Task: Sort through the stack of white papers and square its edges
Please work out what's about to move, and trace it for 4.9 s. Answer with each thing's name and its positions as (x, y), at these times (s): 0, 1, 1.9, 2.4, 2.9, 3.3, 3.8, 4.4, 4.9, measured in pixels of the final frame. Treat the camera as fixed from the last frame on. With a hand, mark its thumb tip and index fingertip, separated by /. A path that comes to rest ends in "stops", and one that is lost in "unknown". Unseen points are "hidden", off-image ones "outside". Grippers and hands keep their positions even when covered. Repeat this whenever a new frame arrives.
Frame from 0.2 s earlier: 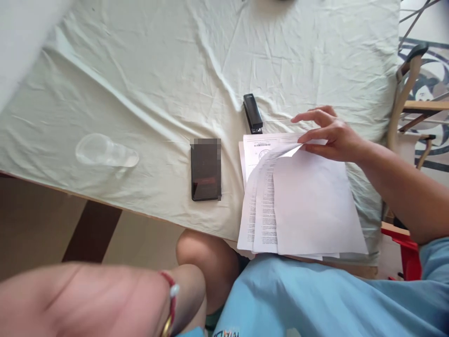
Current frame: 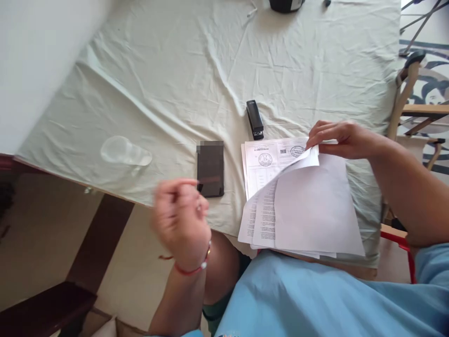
stack of white papers: (300, 198) (306, 195) (310, 196) (308, 195) (306, 193) (306, 193) (309, 196) (307, 197) (302, 197)
right hand: (314, 150)/(306, 150) (293, 142)/(288, 144) (296, 139)/(289, 141) (295, 137)/(289, 141) (294, 134)/(288, 136) (294, 134)/(289, 136) (292, 139)/(286, 140) (290, 139)/(285, 140) (287, 142)/(284, 143)

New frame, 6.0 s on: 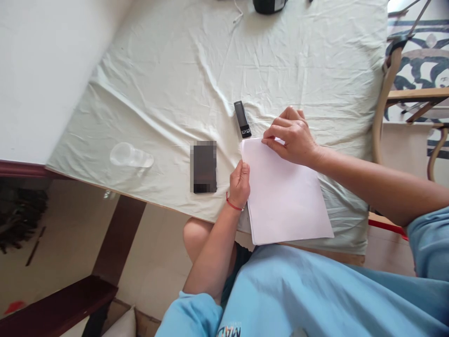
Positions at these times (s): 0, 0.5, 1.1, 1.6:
left hand: (247, 163)/(255, 162) (250, 163)/(256, 165) (248, 163)/(255, 162) (257, 164)/(261, 165)
right hand: (263, 138)/(265, 141) (262, 138)/(257, 137) (260, 143)/(252, 143) (262, 145)/(259, 150)

